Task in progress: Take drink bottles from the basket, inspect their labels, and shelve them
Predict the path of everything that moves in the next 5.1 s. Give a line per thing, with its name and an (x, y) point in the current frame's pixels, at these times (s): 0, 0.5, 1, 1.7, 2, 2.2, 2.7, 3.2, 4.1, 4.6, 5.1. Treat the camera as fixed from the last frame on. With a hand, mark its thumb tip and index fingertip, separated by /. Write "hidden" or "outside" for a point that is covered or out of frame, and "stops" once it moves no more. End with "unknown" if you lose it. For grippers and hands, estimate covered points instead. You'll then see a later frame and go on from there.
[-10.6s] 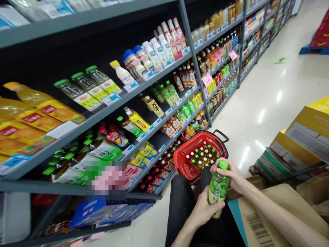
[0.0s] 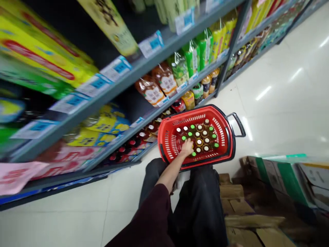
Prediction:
yellow-label drink bottle with white cap: hidden (185, 193) hidden outside outside outside outside outside outside outside outside
left hand: (191, 149)/(193, 146) (175, 194)/(177, 197) unknown

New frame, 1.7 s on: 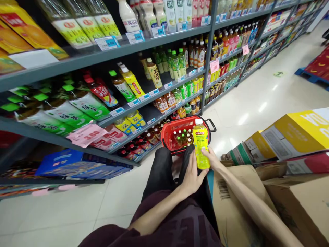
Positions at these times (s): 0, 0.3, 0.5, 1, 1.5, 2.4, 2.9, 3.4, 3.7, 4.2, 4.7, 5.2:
left hand: (206, 168)/(196, 150) (206, 170)/(195, 150) (206, 171)/(196, 149) (206, 173)/(194, 148) (205, 172)/(197, 148) (204, 165)/(202, 152) (201, 163)/(198, 150) stops
right hand: (200, 149)/(197, 146) (200, 149)/(197, 144) (205, 142)/(197, 146) (203, 145)/(201, 146) (204, 144)/(200, 145) (210, 138)/(199, 145) (208, 142)/(198, 142) (207, 142)/(199, 144) (206, 142)/(197, 144) stops

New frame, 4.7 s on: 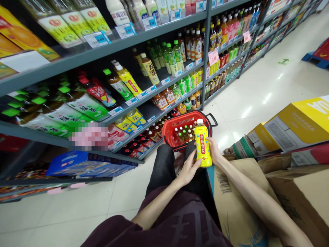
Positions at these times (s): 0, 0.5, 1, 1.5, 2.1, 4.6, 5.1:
yellow-label drink bottle with white cap: (203, 144) (202, 144) (204, 144) (205, 145) (207, 145) (209, 144) (210, 143)
left hand: (201, 159)/(198, 148) (201, 160)/(198, 148) (204, 167)/(203, 155) (209, 169)/(200, 155) (207, 164)/(206, 160) unknown
right hand: (205, 138)/(197, 140) (204, 138)/(196, 141) (204, 136)/(197, 140) (206, 133)/(198, 137) (209, 132)/(198, 138) (211, 133)/(205, 134) (212, 133)/(206, 134)

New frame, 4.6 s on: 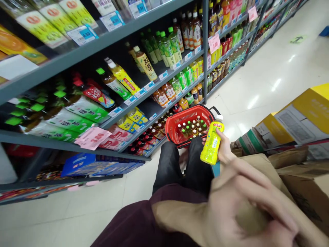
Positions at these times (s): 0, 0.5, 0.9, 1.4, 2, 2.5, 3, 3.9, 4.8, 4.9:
right hand: (215, 129)/(208, 130) (215, 129)/(210, 130) (216, 128)/(210, 132) (216, 127)/(210, 131) (215, 133)/(207, 132) (215, 133)/(208, 133) (214, 133)/(206, 133) (211, 131)/(204, 132) (226, 124)/(210, 128) (227, 124)/(211, 128)

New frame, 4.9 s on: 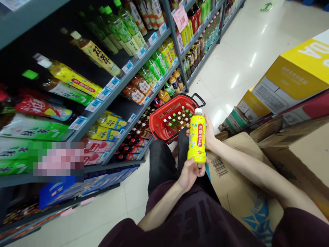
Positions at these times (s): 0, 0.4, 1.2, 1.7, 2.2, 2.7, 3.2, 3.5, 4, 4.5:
left hand: (192, 155)/(205, 158) (192, 154)/(208, 160) (189, 157)/(206, 160) (186, 155)/(202, 160) (192, 163)/(202, 169) (192, 167)/(199, 166) (187, 167)/(197, 170) (187, 165)/(197, 170) (190, 162)/(190, 150) (198, 159)/(188, 144)

